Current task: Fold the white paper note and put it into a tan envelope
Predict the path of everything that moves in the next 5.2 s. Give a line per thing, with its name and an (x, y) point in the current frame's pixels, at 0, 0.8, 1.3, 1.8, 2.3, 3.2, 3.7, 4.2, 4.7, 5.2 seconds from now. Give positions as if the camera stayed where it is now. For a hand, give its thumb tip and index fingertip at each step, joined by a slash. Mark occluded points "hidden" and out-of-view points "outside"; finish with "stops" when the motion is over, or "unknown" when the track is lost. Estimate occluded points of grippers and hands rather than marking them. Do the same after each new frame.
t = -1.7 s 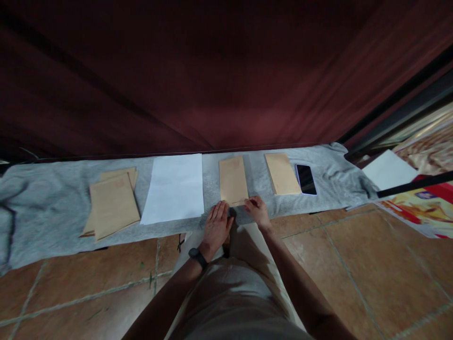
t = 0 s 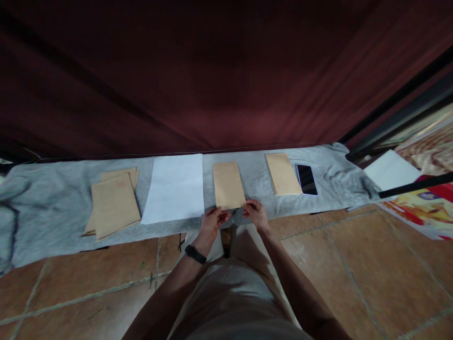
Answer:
left hand: (224, 207)/(224, 210) (224, 213)/(224, 209) (233, 223)/(235, 208) (231, 226)/(233, 209) (228, 226)/(224, 210) (228, 226)/(230, 210) (229, 227)/(225, 210) (229, 228)/(224, 210) (226, 228)/(225, 210) (222, 229)/(225, 211)

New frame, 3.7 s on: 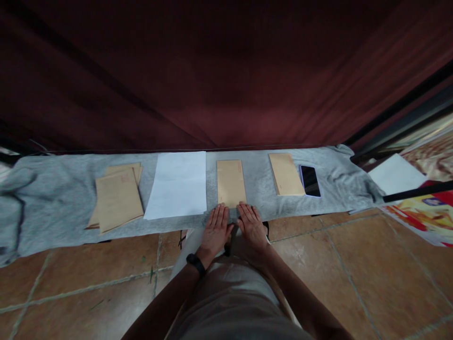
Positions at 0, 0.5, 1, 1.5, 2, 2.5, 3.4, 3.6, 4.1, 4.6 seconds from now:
left hand: (231, 226)/(227, 208) (231, 226)/(226, 209) (227, 226)/(227, 208) (223, 227)/(227, 209) (233, 218)/(231, 202) (229, 197)/(224, 183) (235, 206)/(235, 193) (235, 223)/(235, 206) (235, 228)/(234, 209) (234, 227)/(233, 209)

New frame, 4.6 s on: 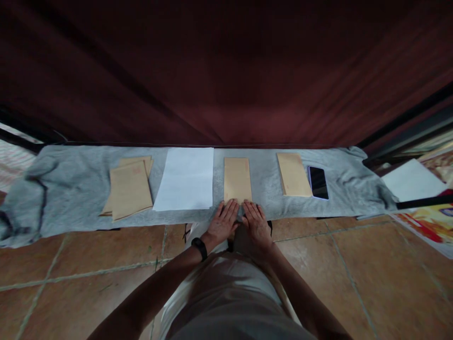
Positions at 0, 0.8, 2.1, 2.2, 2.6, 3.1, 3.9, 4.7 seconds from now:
tan envelope: (237, 180) (238, 180) (223, 173) (224, 177) (239, 177) stops
left hand: (239, 224)/(239, 206) (233, 218)/(231, 205) (231, 186)/(227, 184) (234, 191)/(229, 188) (241, 200)/(237, 196) (230, 200)/(224, 196) (243, 222)/(244, 206) (238, 223)/(242, 207)
right hand: (244, 219)/(242, 205) (253, 207)/(251, 201) (252, 198)/(250, 197) (252, 198)/(249, 198) (251, 199)/(251, 196) (250, 199)/(249, 195) (252, 200)/(250, 195) (241, 217)/(240, 204)

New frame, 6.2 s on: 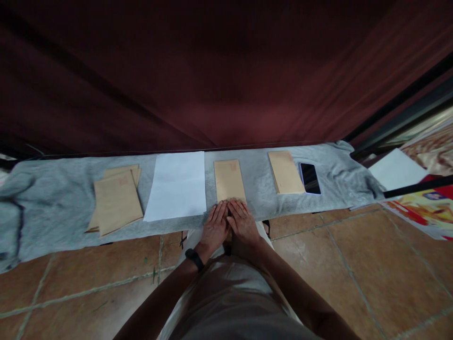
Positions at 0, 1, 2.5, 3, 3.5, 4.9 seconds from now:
tan envelope: (229, 182) (229, 183) (240, 178) (237, 184) stops
left hand: (227, 223)/(229, 206) (224, 213)/(224, 203) (240, 205)/(237, 200) (233, 206)/(230, 198) (230, 207)/(224, 196) (238, 223)/(244, 210)
right hand: (229, 218)/(227, 204) (242, 218)/(241, 203) (248, 202)/(248, 205) (249, 202)/(250, 207) (246, 201)/(248, 207) (251, 203)/(250, 210)

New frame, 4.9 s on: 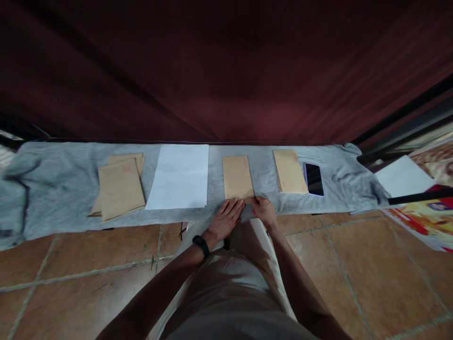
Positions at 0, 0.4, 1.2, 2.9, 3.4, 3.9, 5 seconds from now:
left hand: (238, 219)/(245, 207) (240, 220)/(245, 206) (241, 218)/(245, 204) (230, 215)/(231, 203) (226, 198)/(225, 197) (237, 202)/(232, 201) (242, 198)/(239, 197)

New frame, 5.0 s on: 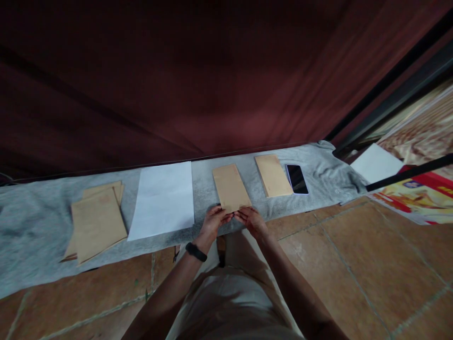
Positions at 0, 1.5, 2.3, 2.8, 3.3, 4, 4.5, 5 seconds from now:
tan envelope: (231, 188) (232, 185) (237, 185) (243, 179) (264, 171) (276, 175) stops
right hand: (240, 208)/(242, 211) (243, 207)/(241, 208) (245, 205)/(246, 208) (251, 203)/(252, 206) (271, 194)/(274, 199) (283, 190)/(285, 196) (282, 192)/(283, 196) (279, 196)/(280, 201)

